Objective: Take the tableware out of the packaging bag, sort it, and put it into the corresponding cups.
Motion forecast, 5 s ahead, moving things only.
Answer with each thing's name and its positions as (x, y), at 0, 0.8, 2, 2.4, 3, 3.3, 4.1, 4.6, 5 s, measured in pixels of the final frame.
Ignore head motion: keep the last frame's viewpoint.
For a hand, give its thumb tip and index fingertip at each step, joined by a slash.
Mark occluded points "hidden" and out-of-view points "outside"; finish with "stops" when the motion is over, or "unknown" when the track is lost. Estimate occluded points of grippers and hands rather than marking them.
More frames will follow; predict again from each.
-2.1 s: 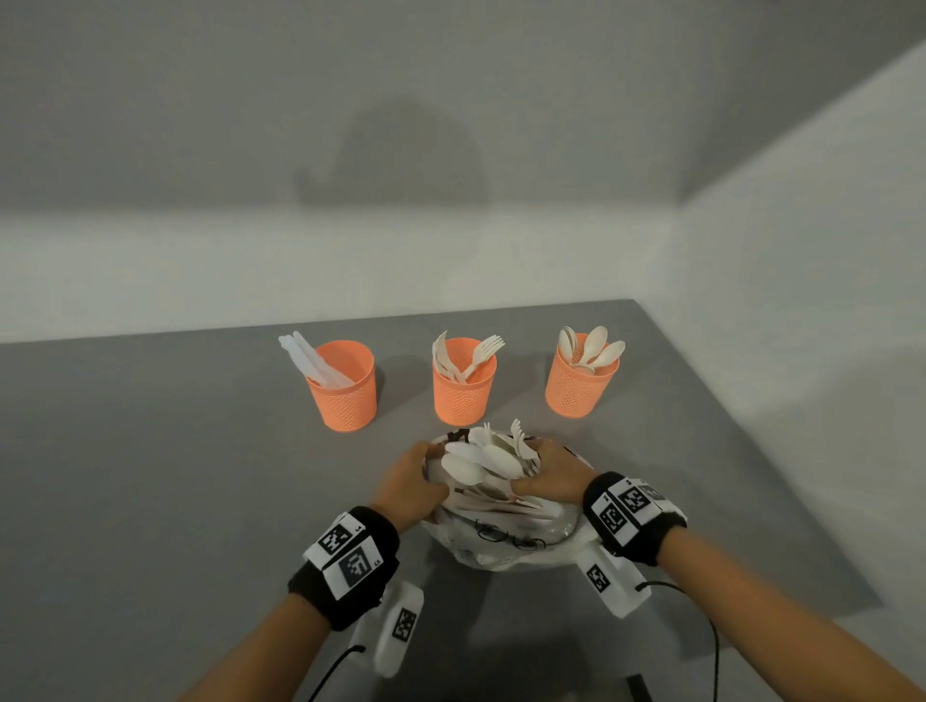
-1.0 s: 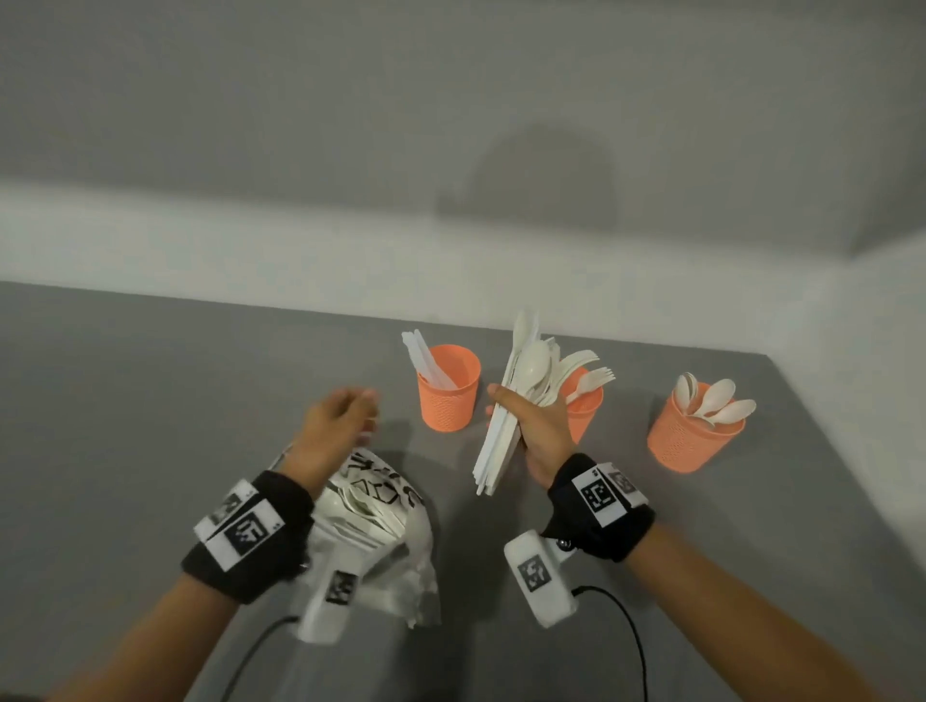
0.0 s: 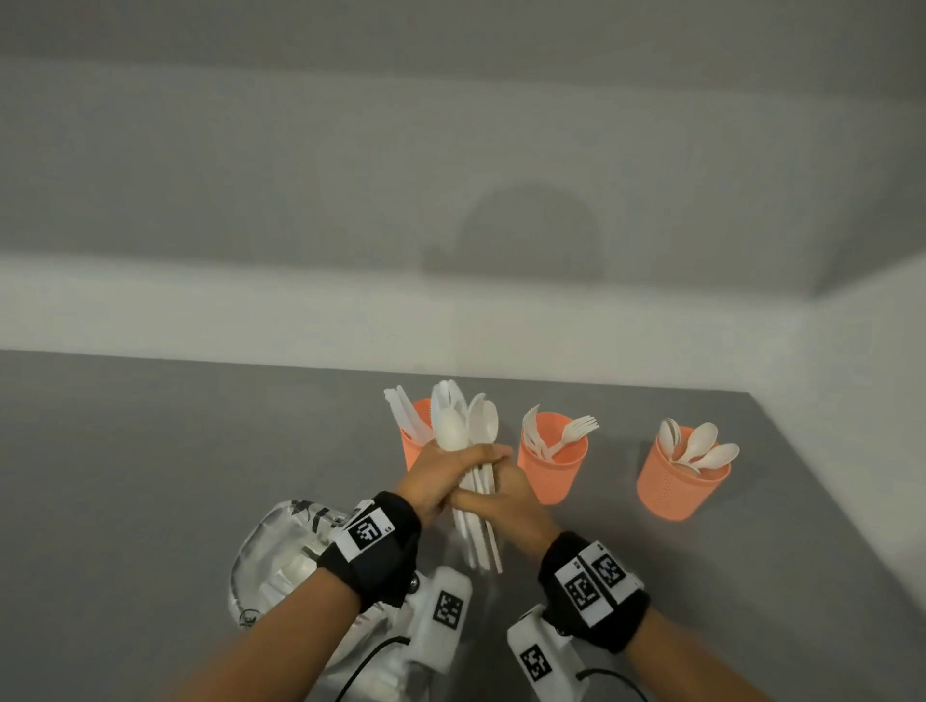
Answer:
bunch of white plastic cutlery: (469, 463) (503, 465) (525, 455) (521, 455) (511, 469) (514, 471) (510, 465) (522, 468) (532, 460)
white plastic knife: hidden (470, 401) (409, 329) (437, 410) hidden hidden hidden hidden hidden
white plastic knife: hidden hidden hidden hidden (469, 420) (439, 411) hidden hidden hidden
white plastic knife: hidden hidden hidden hidden hidden hidden (472, 385) (448, 331) (438, 394)
left hand: (508, 450)/(506, 452) (467, 391)/(468, 397) (375, 276)/(374, 277) (424, 382)/(425, 389) (469, 405)/(470, 410) (406, 337)/(414, 347) (485, 380)/(477, 388) (405, 282)/(400, 292) (434, 364)/(426, 372)
right hand: (440, 490)/(441, 465) (475, 494)/(473, 496) (501, 470)/(480, 460) (493, 482)/(483, 469) (489, 499)/(463, 489) (485, 503)/(468, 485) (489, 506)/(477, 508) (497, 497)/(488, 511) (504, 481)/(492, 493)

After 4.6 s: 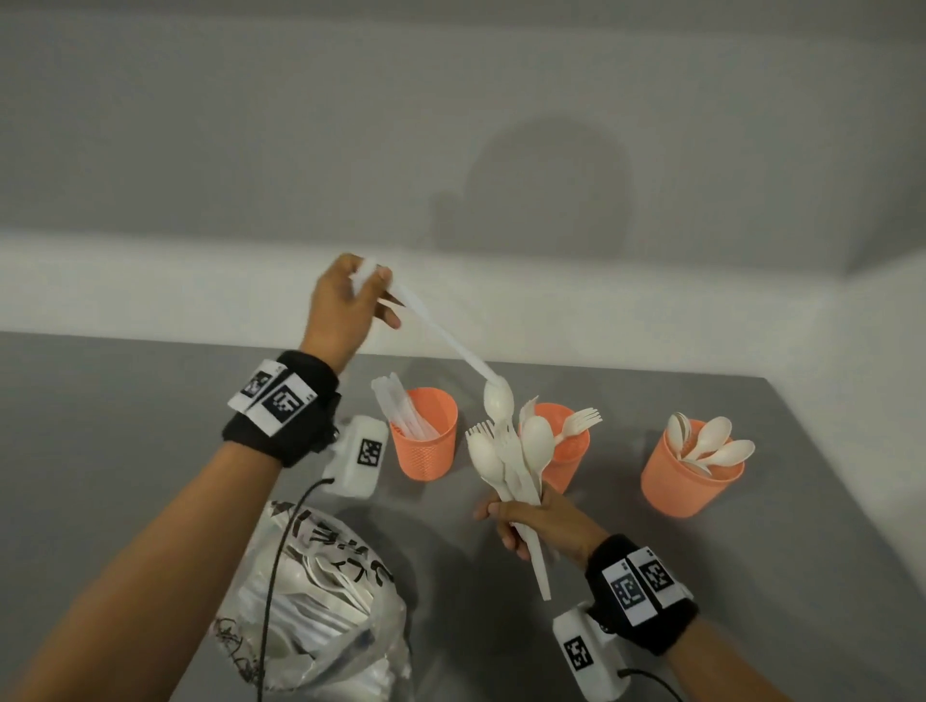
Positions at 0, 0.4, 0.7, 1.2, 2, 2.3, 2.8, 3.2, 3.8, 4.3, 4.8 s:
bunch of white plastic cutlery: (515, 470) (527, 461) (529, 458) (523, 461) (507, 486) (528, 485) (518, 489) (513, 478) (508, 467) (519, 476) (574, 497)
white plastic knife: (431, 323) (425, 389) (443, 393) stops
bunch of white plastic forks: hidden hidden hidden hidden hidden hidden hidden (479, 451) (443, 432) (468, 462) (443, 485)
left hand: (385, 265)/(379, 278) (423, 353)/(415, 362) (391, 312)/(416, 323) (435, 365)/(438, 347) (479, 397)/(454, 411) (498, 446)/(495, 459) (490, 465)/(499, 489) (475, 441)/(486, 462) (487, 423)/(484, 415) (481, 444)/(486, 455) (468, 472)/(471, 465)
right hand: (487, 501)/(478, 517) (496, 483)/(483, 496) (496, 484)/(481, 495) (490, 483)/(474, 499) (478, 492)/(464, 492) (508, 478)/(491, 469) (496, 485)/(480, 467) (497, 470)/(484, 451) (478, 472)/(469, 465) (505, 456)/(483, 453) (533, 486)/(552, 500)

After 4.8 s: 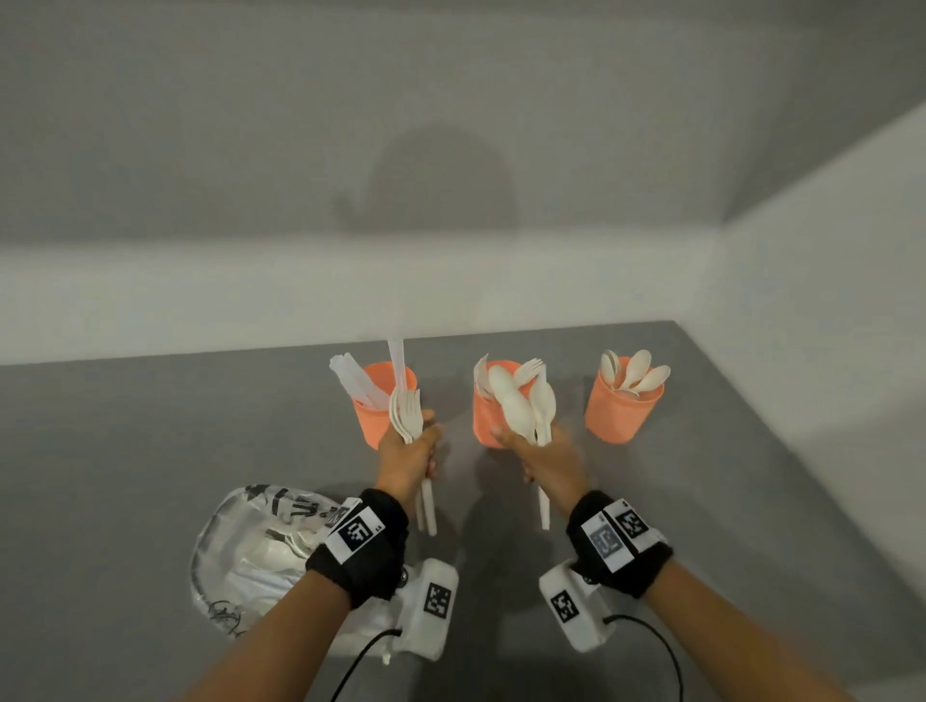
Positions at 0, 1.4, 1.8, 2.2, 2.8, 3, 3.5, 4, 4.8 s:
white printed plastic bag: (268, 562) (268, 562) (268, 562) (268, 562) (313, 571) (328, 557) (335, 544) (331, 555) (297, 540)
bunch of white plastic cutlery: (531, 427) (617, 369) hidden hidden hidden hidden hidden hidden hidden
bunch of white plastic forks: (414, 441) (515, 368) hidden hidden hidden hidden hidden hidden hidden
bunch of white plastic cutlery: hidden hidden hidden hidden (286, 546) (297, 547) (314, 527) (309, 517) (434, 370)
left hand: (435, 426)/(436, 419) (531, 358)/(524, 327) (548, 363)/(513, 361) (459, 337)/(414, 308) (230, 578)/(246, 544) (249, 570)/(259, 519) (258, 541)/(267, 493) (248, 535)/(253, 497) (360, 423)/(394, 430)
right hand: (495, 425)/(513, 432) (622, 346)/(611, 333) (610, 355)/(602, 345) (481, 350)/(463, 352) (302, 584)/(321, 528) (306, 596)/(328, 511) (327, 577)/(334, 510) (320, 548)/(328, 530) (408, 371)/(410, 360)

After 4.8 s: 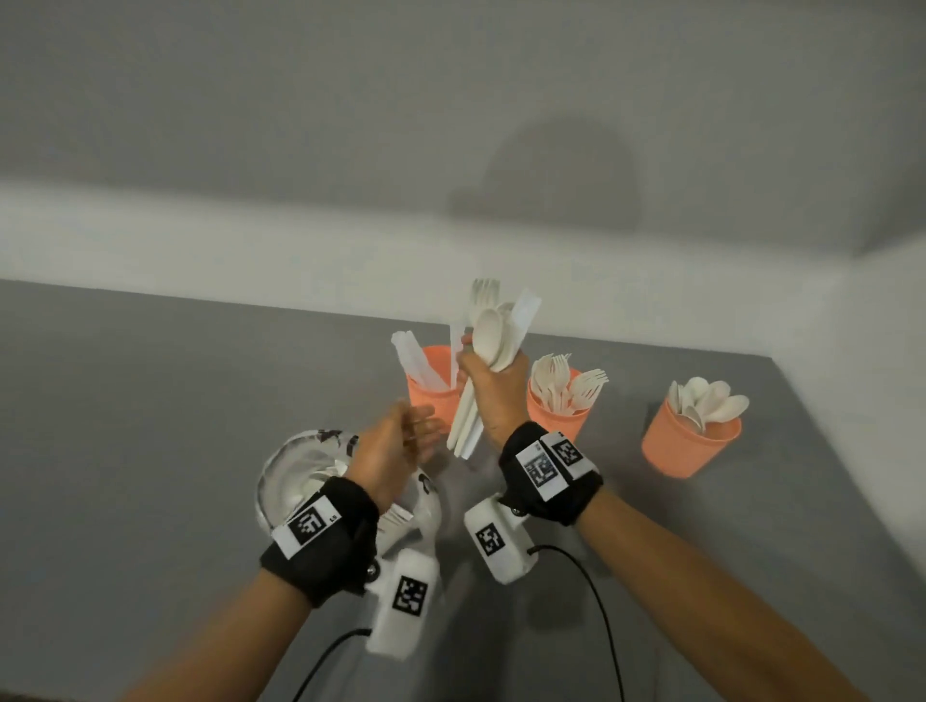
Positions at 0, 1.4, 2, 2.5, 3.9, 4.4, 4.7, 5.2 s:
bunch of white plastic cutlery: (485, 362) (540, 425) (540, 431) (554, 427) (562, 429) (565, 404) stops
bunch of white plastic knives: hidden hidden (525, 422) (521, 429) (489, 402) (428, 265) (454, 337) (461, 332)
left hand: (405, 399)/(436, 413) (557, 382)/(549, 404) (525, 413)/(522, 425) (526, 405)/(536, 419) (496, 377)/(502, 383) (448, 245)/(445, 285) (469, 312)/(456, 312) (482, 325)/(460, 335)
right hand: (459, 358)/(462, 348) (514, 427)/(511, 424) (531, 424)/(524, 414) (536, 423)/(531, 411) (543, 419)/(533, 438) (553, 392)/(537, 404) (555, 388)/(534, 397) (557, 390)/(538, 396)

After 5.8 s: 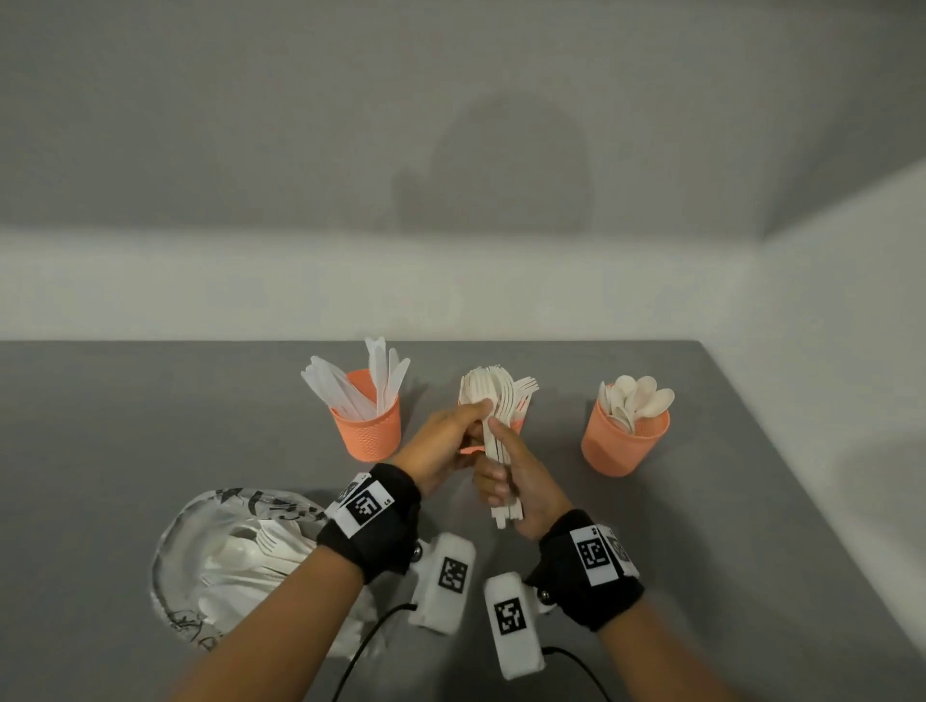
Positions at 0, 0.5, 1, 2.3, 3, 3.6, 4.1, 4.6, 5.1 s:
bunch of white plastic cutlery: (496, 434) (495, 419) (491, 421) (505, 429) (522, 442) (691, 364) (656, 394) (642, 395) hidden
bunch of white plastic forks: hidden hidden hidden (457, 438) (495, 436) (466, 343) (494, 374) (514, 395) hidden
left hand: (490, 402)/(506, 428) (521, 414)/(512, 421) (494, 409)/(472, 414) (468, 418)/(483, 429) (528, 419)/(527, 447) (474, 323)/(484, 326) (503, 366)/(507, 356) (515, 377)/(516, 367) (549, 380)/(508, 362)
right hand: (486, 416)/(466, 433) (491, 452)/(497, 429) (477, 446)/(504, 426) (505, 449)/(498, 443) (522, 448)/(515, 428) (693, 358)/(701, 339) (643, 390)/(653, 383) (622, 388)/(637, 369) (639, 377)/(634, 356)

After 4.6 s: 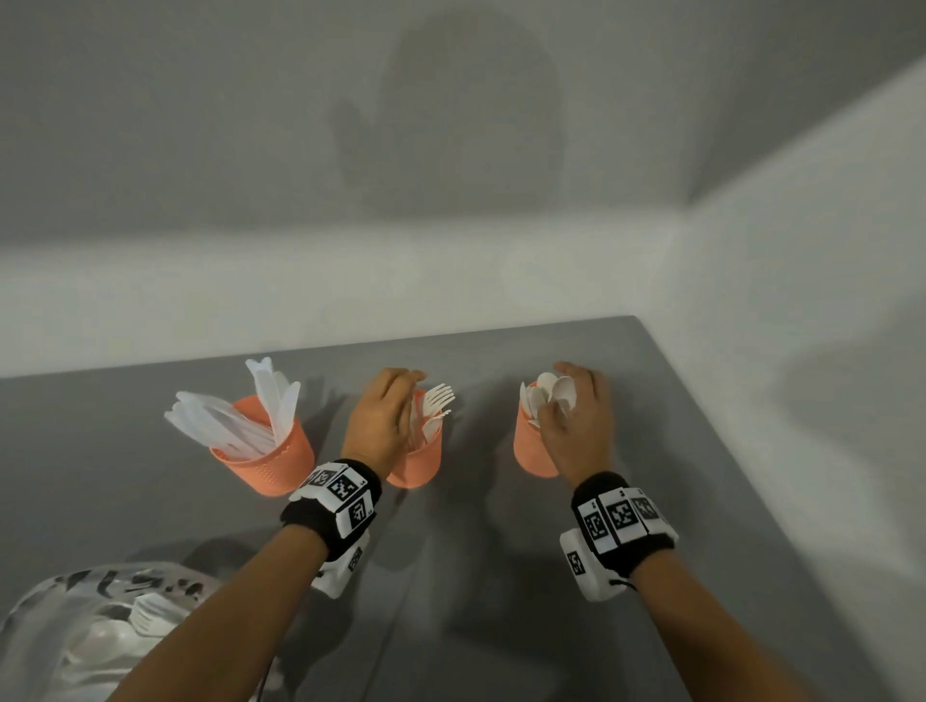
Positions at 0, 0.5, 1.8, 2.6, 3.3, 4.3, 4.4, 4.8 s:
white printed plastic bag: (94, 630) (94, 630) (131, 676) (136, 674) outside (74, 690) stops
bunch of white plastic cutlery: hidden hidden (132, 627) (140, 616) (128, 572) (429, 444) (443, 430) (421, 415)
left hand: (415, 394)/(422, 378) (450, 396)/(416, 371) (51, 605)/(62, 605) (13, 660)/(55, 613) outside/(22, 581) (376, 452)/(434, 481) (385, 452)/(434, 487) (393, 431)/(429, 435)
right hand: (537, 392)/(554, 367) (551, 381)/(552, 351) (135, 669)/(140, 650) (134, 675)/(173, 588) (105, 635)/(107, 586) (389, 423)/(405, 414) (408, 406)/(418, 406) (373, 413)/(390, 399)

